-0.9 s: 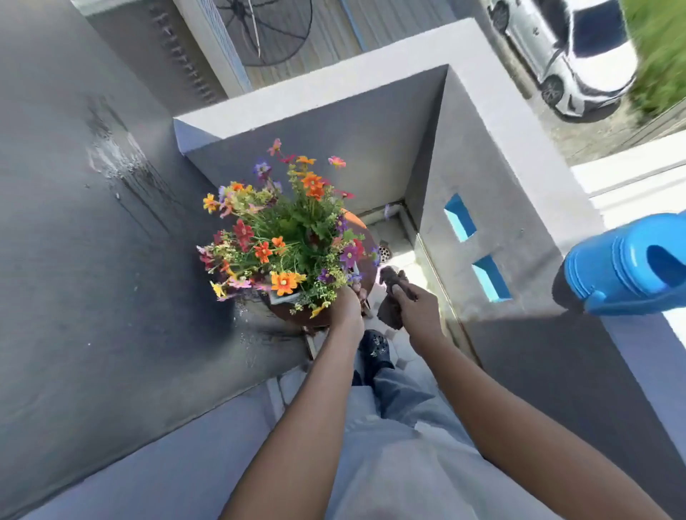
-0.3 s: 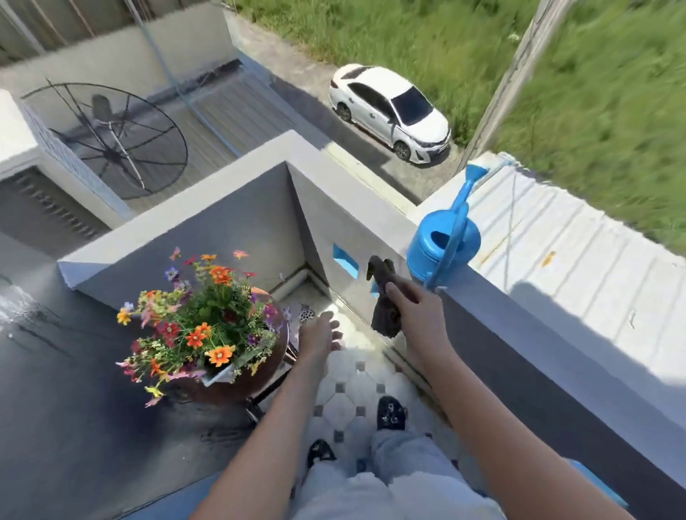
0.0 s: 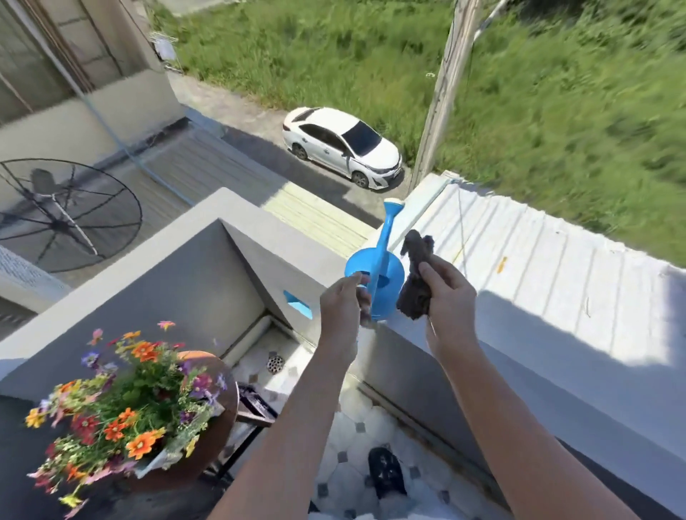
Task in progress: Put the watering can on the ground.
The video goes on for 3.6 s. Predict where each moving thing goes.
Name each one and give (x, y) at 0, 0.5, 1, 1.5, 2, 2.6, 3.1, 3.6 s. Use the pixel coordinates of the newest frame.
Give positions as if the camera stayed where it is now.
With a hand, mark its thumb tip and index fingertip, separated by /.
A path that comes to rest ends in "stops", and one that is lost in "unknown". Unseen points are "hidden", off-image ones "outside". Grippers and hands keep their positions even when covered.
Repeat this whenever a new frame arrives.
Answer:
blue plastic watering can: (375, 279) (361, 281) (337, 307) (290, 375) (300, 390) (301, 387) (306, 399) (306, 399)
brown cloth rag: (415, 276) (449, 256) (394, 276) (326, 358) (324, 378) (313, 380) (304, 382) (298, 384)
left hand: (357, 280)/(371, 284) (381, 244)/(400, 246) (330, 284)/(348, 294) (287, 360)/(292, 373) (301, 386)/(303, 394) (304, 384)/(307, 390) (297, 382)/(300, 382) (302, 391)/(285, 386)
right hand: (422, 269)/(417, 259) (453, 246)/(448, 240) (397, 267)/(390, 262) (325, 353)/(323, 349) (322, 376)/(322, 376) (317, 383)/(317, 378) (309, 382)/(308, 380) (314, 388)/(310, 384)

